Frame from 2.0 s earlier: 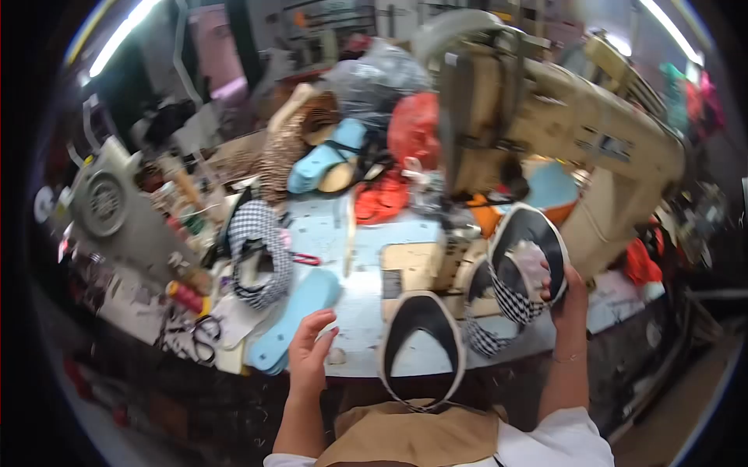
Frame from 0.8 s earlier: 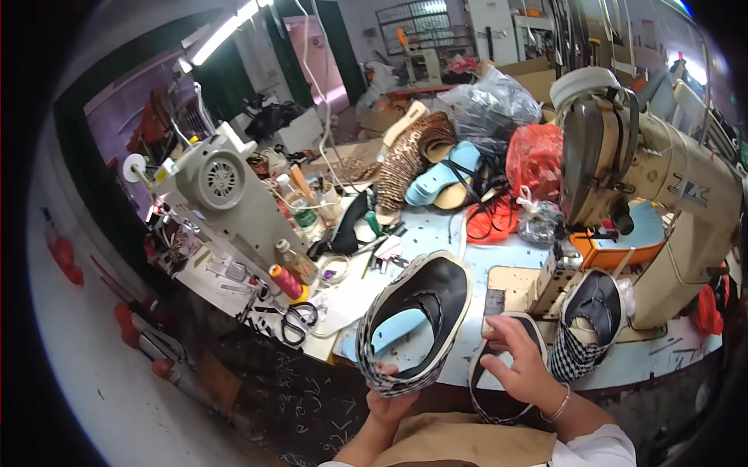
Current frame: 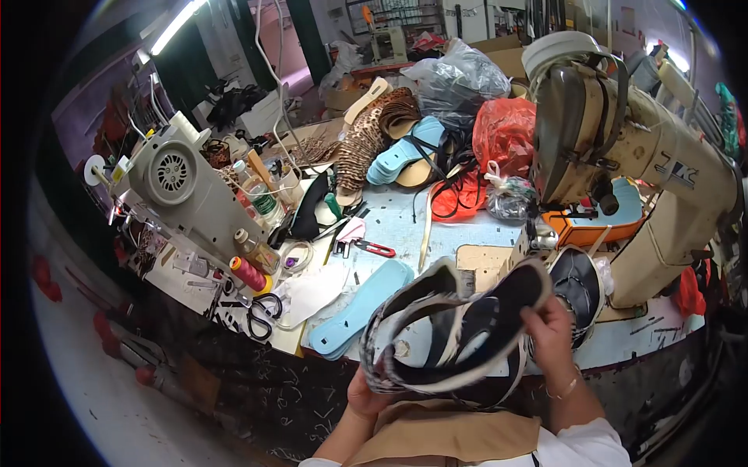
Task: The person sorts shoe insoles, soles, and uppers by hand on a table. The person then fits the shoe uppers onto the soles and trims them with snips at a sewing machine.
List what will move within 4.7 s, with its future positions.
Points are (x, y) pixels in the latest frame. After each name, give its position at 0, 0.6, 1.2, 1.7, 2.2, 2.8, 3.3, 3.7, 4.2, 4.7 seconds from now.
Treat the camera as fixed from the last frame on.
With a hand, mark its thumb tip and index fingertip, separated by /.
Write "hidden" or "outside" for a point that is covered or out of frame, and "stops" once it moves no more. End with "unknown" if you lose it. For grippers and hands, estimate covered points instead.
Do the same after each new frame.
houndstooth shoe upper with black lining: (411, 327) (421, 310) (469, 313) (480, 332) (459, 327) (428, 271) stops
houndstooth shoe upper with black lining: (485, 362) (485, 362) (485, 362) (484, 346) (463, 334) (428, 281) stops
houndstooth shoe upper with black lining: (575, 292) (575, 292) (575, 292) (575, 292) (588, 303) (580, 305) (571, 323) (593, 307) (602, 289) (624, 263)
houndstooth shoe upper with black lining: (473, 330) (579, 279) (572, 289) (572, 289) (577, 292) (575, 301) (565, 318) (589, 306) (600, 289) (622, 262)
left hand: (361, 371)/(376, 346) (368, 356)/(375, 334) (435, 372)/(451, 352) (452, 396)/(454, 384) (466, 400)/(466, 378) (481, 369)/(489, 323) (531, 410)/(536, 381) (569, 342)/(587, 332) (590, 320)/(620, 297) (587, 298)/(589, 245)
right hand: (524, 308)/(524, 300) (625, 257)/(617, 250) (492, 381)/(480, 367) (503, 394)/(506, 375) (550, 321)/(568, 287) (568, 343)/(570, 332) (571, 395)/(570, 388) (580, 363)/(587, 342) (586, 341)/(622, 299) (653, 275)/(669, 257)

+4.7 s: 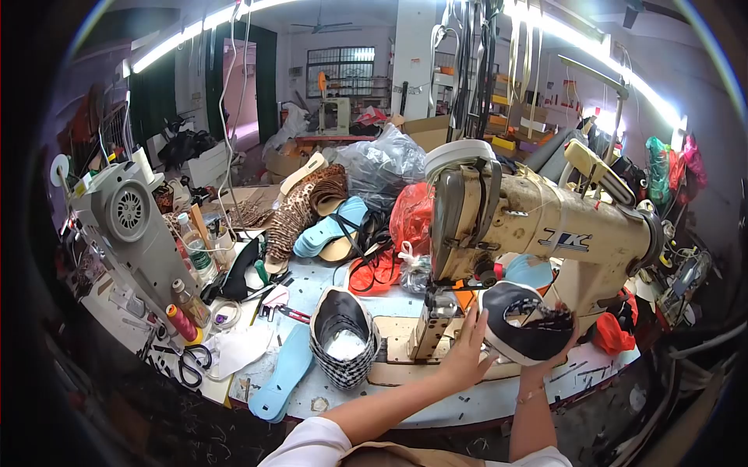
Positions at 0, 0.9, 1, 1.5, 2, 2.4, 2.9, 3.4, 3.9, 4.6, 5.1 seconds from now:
houndstooth shoe upper with black lining: (344, 337) (352, 345) (367, 363) (371, 373) (388, 381) (405, 390) (387, 404) (393, 396) (440, 405) (498, 327) (498, 327)
houndstooth shoe upper with black lining: (344, 346) (352, 351) (367, 365) (372, 375) (390, 381) (407, 391) (389, 404) (395, 396) (444, 404) (500, 326) (500, 326)
houndstooth shoe upper with black lining: (526, 323) (483, 303) (483, 303) (483, 303) (483, 303) (483, 303) (483, 303) (496, 283) (486, 266) hidden hidden
houndstooth shoe upper with black lining: (526, 323) (483, 303) (483, 303) (483, 303) (483, 303) (483, 303) (483, 303) (496, 283) (486, 266) hidden hidden
left hand: (491, 356)/(488, 312) (365, 402)/(359, 379) (379, 427)/(375, 403) (368, 423)/(370, 407) (378, 421)/(365, 372) (386, 431)/(380, 403) (377, 446)/(371, 429) (393, 446)/(384, 433) (418, 459)/(417, 439) (480, 396)/(489, 360) (300, 373)/(275, 354)
right hand: (555, 330)/(573, 312) (476, 349)/(482, 334) (402, 412)/(396, 386) (391, 410)/(381, 401) (400, 408)/(416, 371) (431, 412)/(426, 388) (462, 367)/(472, 344) (509, 302)/(502, 290) (502, 283)/(507, 261) (512, 405)/(512, 399) (491, 411)/(491, 406)

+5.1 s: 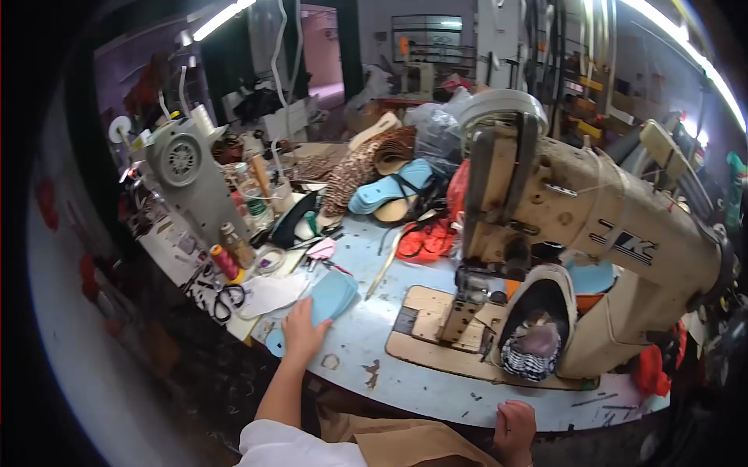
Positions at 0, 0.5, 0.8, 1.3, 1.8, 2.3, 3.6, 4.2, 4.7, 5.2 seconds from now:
houndstooth shoe upper with black lining: (536, 323) (536, 323) (536, 323) (536, 323) (536, 323) (536, 323) (543, 318) (432, 369) (414, 397) (412, 396)
light blue insole: (318, 308) (333, 285) (339, 313) (329, 303) (318, 283) (326, 288) (267, 284) stops
light blue insole: hidden hidden (335, 277) (335, 277) (335, 277) hidden (345, 296) (328, 306) stops
left hand: (327, 324)/(307, 301) (328, 315)/(314, 284) (337, 338)/(327, 309) (330, 329)/(321, 298) (321, 302)/(306, 277) (324, 308)/(308, 274) (332, 320)/(329, 298) (348, 347)/(350, 318) (417, 362)/(422, 329) (334, 268)/(339, 261)
right hand: (500, 414)/(501, 409) (518, 385)/(526, 376) (526, 379)/(530, 373) (528, 380)/(532, 373) (523, 384)/(528, 377) (525, 384)/(530, 377) (542, 369)/(544, 366) (428, 428)/(432, 422) (426, 383)/(439, 360) (424, 378)/(435, 357)

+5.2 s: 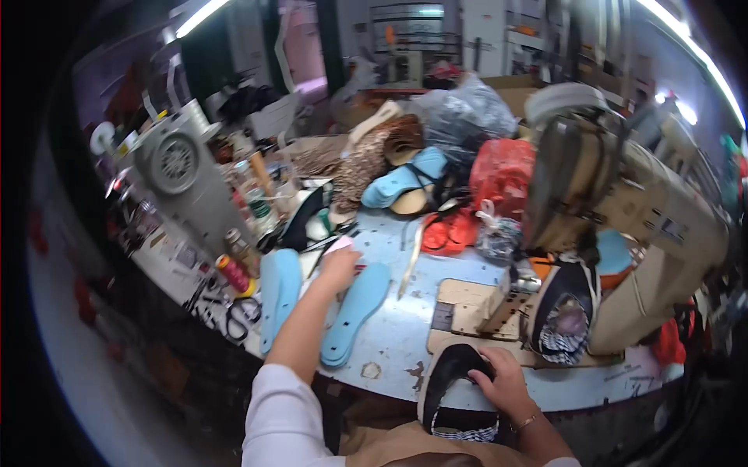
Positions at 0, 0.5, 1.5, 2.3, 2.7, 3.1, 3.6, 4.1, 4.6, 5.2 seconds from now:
houndstooth shoe upper with black lining: (460, 392) (468, 396) (473, 389) (473, 389) (469, 391) (461, 385) (445, 379) (442, 374) (435, 372) (441, 357)
light blue insole: (355, 313) (355, 313) (355, 313) (355, 313) (355, 313) (355, 313) (375, 291) (373, 293) (384, 357) (424, 369)
red thread snips: (354, 267) (399, 272) (572, 280) (527, 326) hidden hidden hidden hidden (477, 326) (494, 326)
left hand: (354, 267)/(359, 260) (468, 368)/(479, 361) (497, 287)/(495, 284) (479, 307)/(483, 296) (445, 353)/(450, 342) (450, 336)/(455, 332) (387, 281)/(373, 263) (396, 298)/(382, 270) (397, 289)/(402, 282) (446, 330)/(445, 318)
right hand: (474, 373)/(483, 349) (487, 361)/(486, 348) (564, 271)/(569, 261) (526, 332)/(526, 323) (469, 361)/(474, 345) (475, 362)/(473, 356) (466, 347)/(471, 343) (469, 344)/(473, 340) (463, 332)/(463, 330) (479, 329)/(471, 326)

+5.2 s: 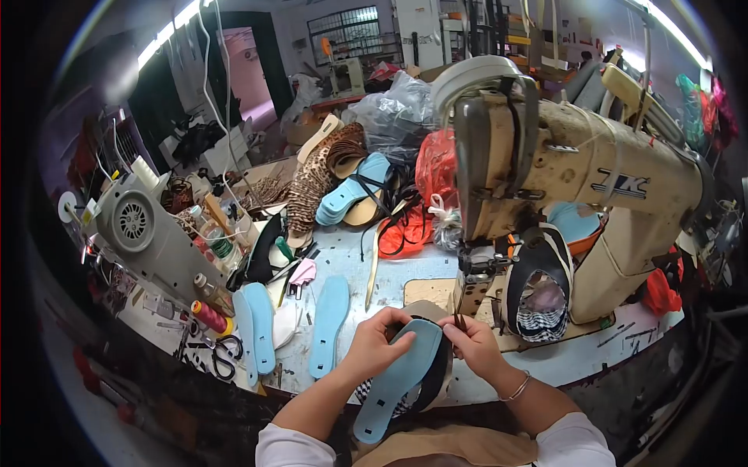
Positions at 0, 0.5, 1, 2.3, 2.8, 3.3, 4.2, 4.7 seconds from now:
houndstooth shoe upper with black lining: (411, 364) (413, 373) (415, 378) (422, 378) (431, 371) (443, 354) (413, 341) (397, 314)
light blue insole: (397, 378) (395, 382) (397, 388) (388, 374) (392, 349) (428, 347) (398, 319) (407, 281)
red thread snips: (459, 323) (460, 334) (463, 342) (512, 243) (504, 278) (495, 311) (484, 311) (488, 295)
left hand: (412, 336)/(409, 324) (409, 341)/(411, 324) (414, 349)/(417, 330) (401, 320)/(395, 326) (436, 297)/(451, 298) (455, 310)/(451, 304) (446, 288)/(444, 283) (452, 265)/(459, 258)
right hand: (443, 329)/(436, 327) (434, 340)/(435, 337) (438, 348)/(440, 346) (484, 272)/(479, 258) (450, 346)/(451, 344) (471, 314)/(472, 310) (458, 309)/(457, 312) (463, 290)/(457, 296)

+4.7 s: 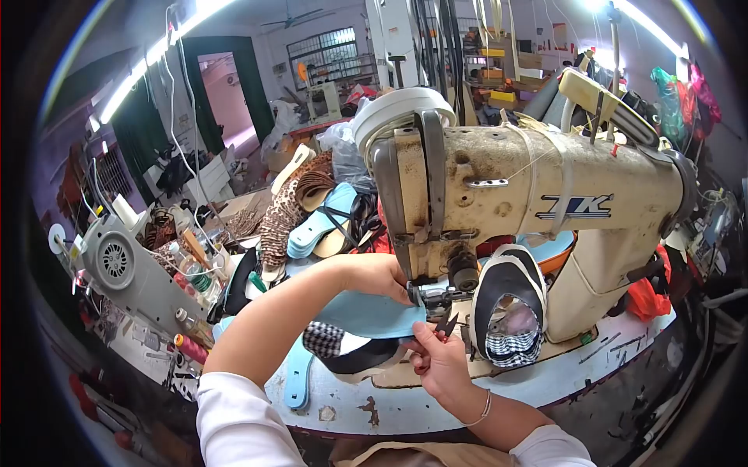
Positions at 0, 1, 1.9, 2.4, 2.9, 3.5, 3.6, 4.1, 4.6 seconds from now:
houndstooth shoe upper with black lining: (356, 348) (367, 343) (376, 345) (381, 345) (381, 345) (381, 345) (386, 356) (397, 355) (407, 342)
light blue insole: (365, 315) (374, 311) (374, 305) (359, 311) (359, 311) (359, 311) (359, 311) (359, 280) (361, 258)
red thread snips: (445, 327) (634, 282) (667, 265) (662, 228) (663, 242) (439, 394) (443, 397) (465, 413) (449, 384)
left hand: (409, 298)/(418, 290) (410, 299)/(412, 296) (405, 293)/(415, 273) (355, 367)/(362, 372) (367, 370)/(368, 364) (369, 380)/(364, 360) (372, 388)/(364, 367) (397, 365)/(399, 349) (425, 369)/(427, 363)
right hand: (418, 324)/(414, 329) (629, 270)/(634, 262) (653, 261)/(657, 256) (649, 220)/(666, 218) (651, 229)/(668, 222) (422, 396)/(427, 382) (403, 388)/(403, 376) (436, 421)/(436, 422) (442, 378)/(441, 356)

